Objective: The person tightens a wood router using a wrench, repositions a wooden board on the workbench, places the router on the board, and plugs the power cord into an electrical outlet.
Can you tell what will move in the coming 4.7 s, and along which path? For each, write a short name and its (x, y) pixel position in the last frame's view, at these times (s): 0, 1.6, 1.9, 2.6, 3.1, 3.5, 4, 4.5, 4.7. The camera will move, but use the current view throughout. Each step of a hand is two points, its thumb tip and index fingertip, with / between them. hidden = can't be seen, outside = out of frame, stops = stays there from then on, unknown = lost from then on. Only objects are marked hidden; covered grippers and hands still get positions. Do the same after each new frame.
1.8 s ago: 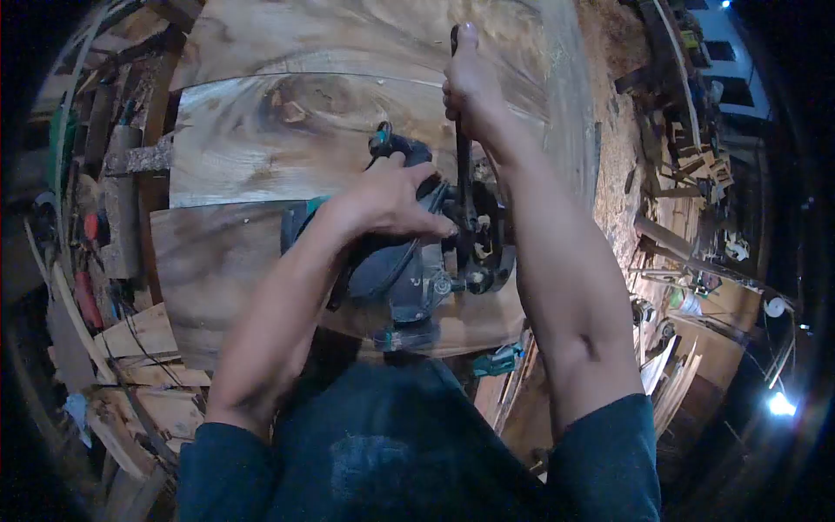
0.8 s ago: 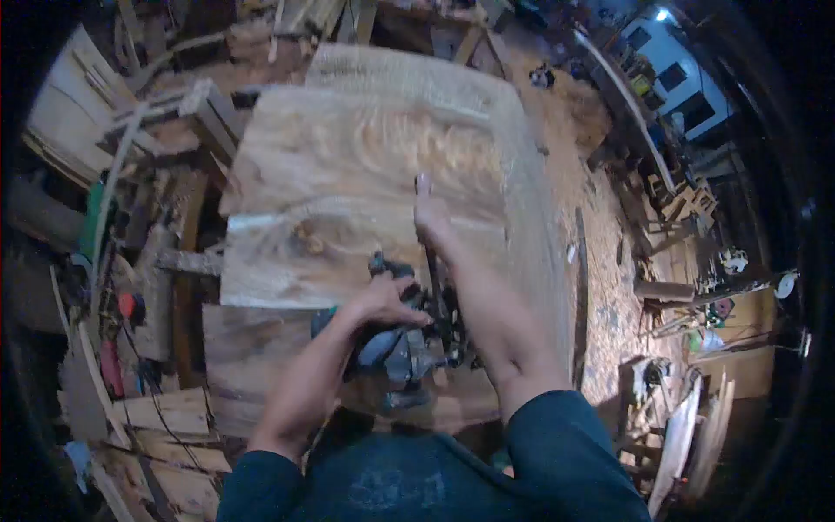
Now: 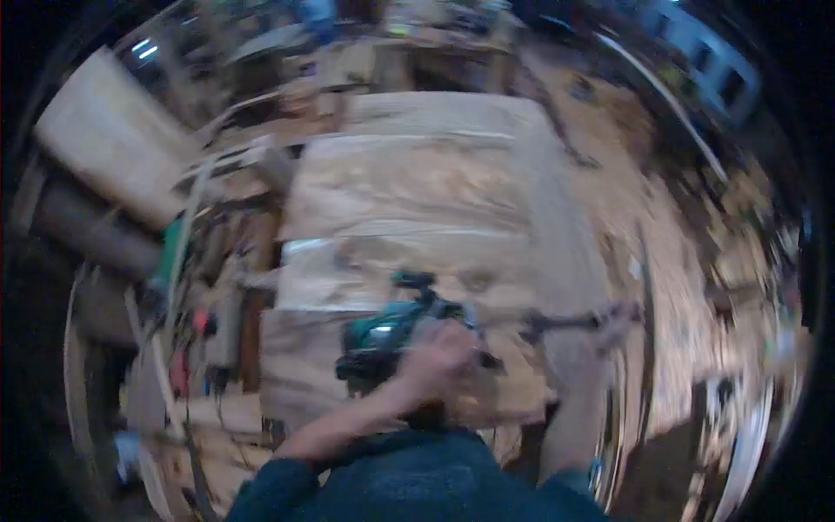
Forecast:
green and black wood router: (402, 345) (382, 332) (382, 332) (382, 332) (382, 332) (382, 332) (382, 332) (408, 348) (406, 348)
long dark metal wrench: (577, 321) hidden (264, 366) (281, 359) (239, 344) (231, 342) hidden hidden hidden

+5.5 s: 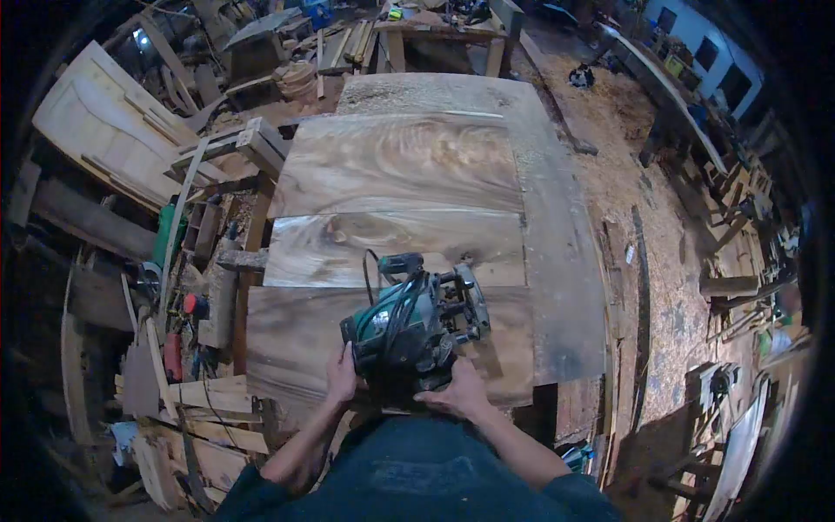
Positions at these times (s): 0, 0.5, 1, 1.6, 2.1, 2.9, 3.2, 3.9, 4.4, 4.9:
green and black wood router: (411, 326) (520, 335) (565, 320) (569, 308) stops
narrow pale wooden board with knots: (395, 241) (395, 241) (395, 241) (395, 241) (392, 253) (383, 242) (389, 251) (335, 348) (315, 348) (326, 373)
black power cord with plug: (395, 313) (470, 298) (525, 358) (510, 359) (510, 359) (510, 359) (510, 359) hidden hidden hidden
left hand: (351, 344)/(359, 342) (483, 376)/(464, 351) (478, 386)/(472, 365) (272, 314)/(262, 309) (270, 254)/(273, 265) (253, 232)/(255, 247) (257, 238)/(264, 251) (192, 318)/(201, 306) (164, 317)/(177, 309) (198, 358)/(197, 352)
right hand: (419, 395)/(449, 356) (548, 363)/(551, 354) (606, 302)/(596, 297) (630, 301)/(629, 300) (498, 256)/(521, 245) (512, 251)/(527, 235) (512, 229)/(509, 238) (495, 347)/(509, 327) (508, 343)/(508, 326) (509, 342)/(502, 339)

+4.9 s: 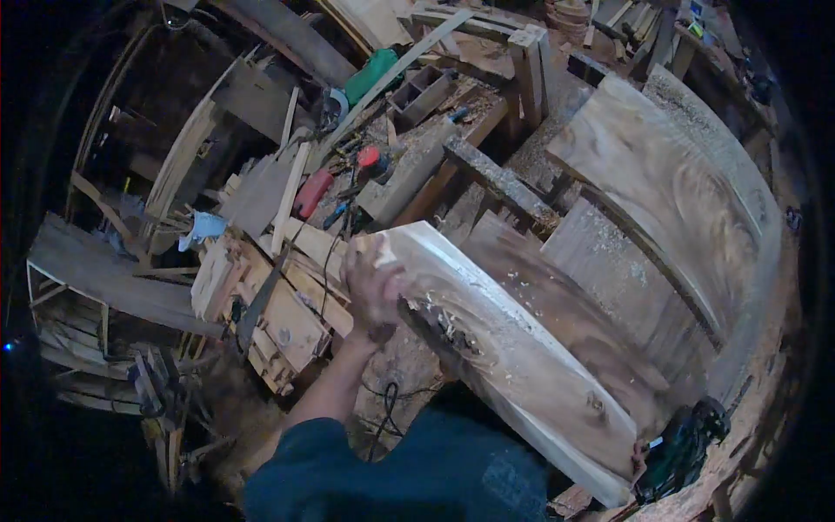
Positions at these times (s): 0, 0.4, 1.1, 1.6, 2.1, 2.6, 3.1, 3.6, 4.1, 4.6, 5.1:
narrow pale wooden board with knots: (502, 352) (514, 346) (526, 329) (535, 318) (536, 319) (534, 321) (529, 325) (514, 339) (507, 340) (532, 329) (581, 318)
left hand: (398, 277)/(397, 263) (483, 375)/(485, 345) (481, 342)/(484, 292) (465, 309)/(469, 280) (466, 304)/(472, 277) (470, 309)/(468, 260) (476, 318)/(464, 267) (450, 338)/(440, 303) (439, 343)/(432, 317) (499, 301)/(492, 252) (571, 233)/(559, 217)
right hand: (642, 442)/(637, 431) (643, 447)/(641, 434) (655, 436)/(656, 423) (656, 428)/(659, 415) (655, 432)/(659, 418) (653, 434)/(659, 420) (649, 439)/(657, 425) (640, 450)/(649, 436) (632, 454)/(642, 441) (642, 452)/(660, 439) (627, 438)/(641, 437)

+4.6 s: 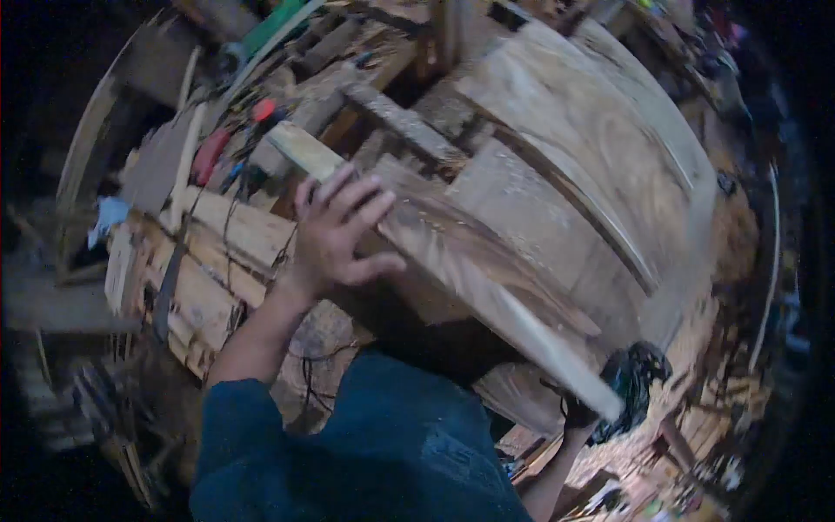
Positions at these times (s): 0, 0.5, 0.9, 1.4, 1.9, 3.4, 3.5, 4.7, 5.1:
green and black wood router: (629, 389) (629, 389) (629, 389) (629, 389) (629, 389) (615, 388) (614, 389) (609, 385) (616, 391)
narrow pale wooden board with knots: (444, 281) (513, 272) (470, 256) (508, 258) (548, 210) (585, 291) (599, 305) (621, 341) (621, 341)
wide dark-grained wooden board: (489, 261) (489, 261) (489, 261) (491, 336) (521, 280) (626, 335) stops
black power cord with plug: hidden hidden (588, 400) (588, 400) (588, 400) (595, 374) (597, 379) (593, 441) (594, 445)
left hand: (399, 255)/(386, 199) (482, 174)/(468, 158) (323, 172)/(312, 159) (331, 205)/(321, 215) (354, 132)/(355, 148) (473, 420)/(452, 410) (491, 430)/(475, 417) (589, 427)/(593, 409) (606, 417)/(618, 405)
right hand: (583, 398)/(599, 384) (565, 386)/(579, 383) (519, 417)/(553, 417) (525, 389)/(554, 386) (581, 333)/(608, 335) (628, 436)/(625, 434) (623, 439)/(619, 436) (604, 441)/(606, 429) (588, 439)/(594, 429)

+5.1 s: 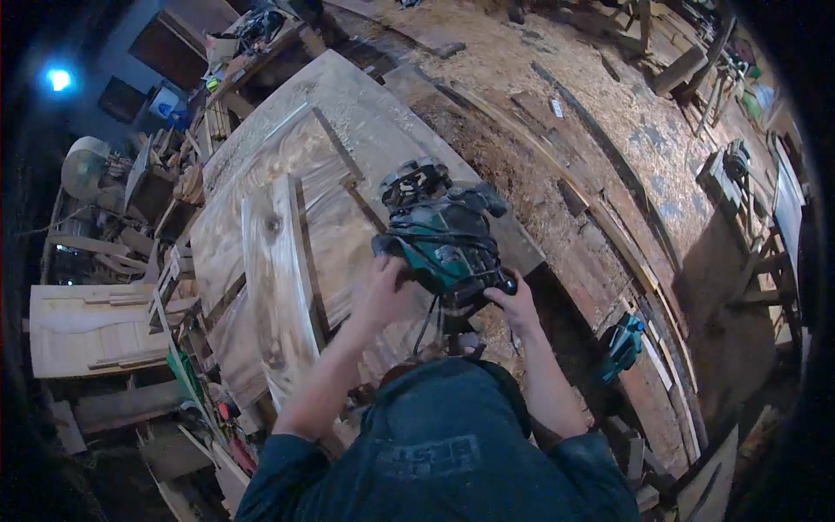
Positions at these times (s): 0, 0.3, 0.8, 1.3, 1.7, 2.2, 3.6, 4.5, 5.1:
green and black wood router: (444, 239) (445, 236) (461, 230) (428, 243) (378, 299) (341, 289) (358, 238) (365, 306) (320, 343)
black power cord with plug: (428, 320) (442, 240) (485, 298) (467, 192) (494, 336) (362, 297) (439, 322) (363, 260) (297, 313)
left hand: (408, 290)/(404, 268) (387, 275)/(393, 251) (422, 221)/(413, 205) (386, 226)/(376, 212) (321, 284)/(311, 269) (282, 283)/(269, 255) (351, 367)/(351, 350) (282, 298)/(271, 283) (254, 336)/(244, 331)
right hand: (487, 292)/(497, 272) (487, 293)/(497, 277) (530, 262)/(526, 251) (477, 251)/(484, 242) (517, 338)/(504, 323) (362, 325)/(356, 303) (419, 205)/(412, 196) (423, 300)/(417, 294) (367, 357)/(367, 357)

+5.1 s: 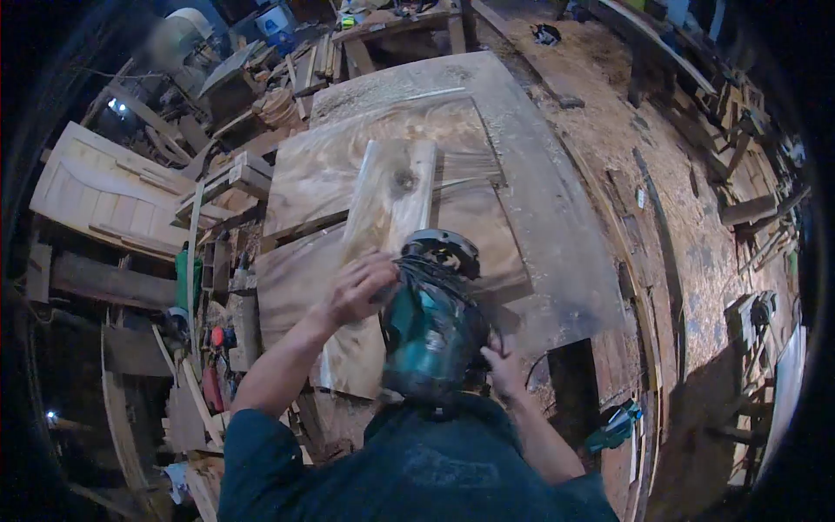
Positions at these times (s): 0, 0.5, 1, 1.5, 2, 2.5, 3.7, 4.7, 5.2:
green and black wood router: (434, 320) (396, 310) (378, 316) (358, 313) (359, 315) (360, 316) (357, 307) (358, 310) (366, 266)
black power cord with plug: (437, 281) (428, 297) (526, 334) (359, 379) (450, 272) (401, 346) (389, 380) (512, 360) (492, 390)
left hand: (394, 286)/(392, 276) (371, 257)/(364, 269) (328, 269)/(334, 270) (309, 269)/(314, 277) (315, 270)/(324, 273) (307, 274)/(315, 276) (305, 275)/(312, 280) (299, 274)/(309, 278) (324, 209)/(325, 220)
right hand: (479, 351)/(474, 350) (435, 309)/(443, 300) (574, 355)/(576, 344) (374, 398)/(372, 380) (464, 298)/(458, 273) (399, 378)/(401, 361) (387, 398)/(403, 385) (564, 364)/(565, 362) (647, 451)/(643, 446)

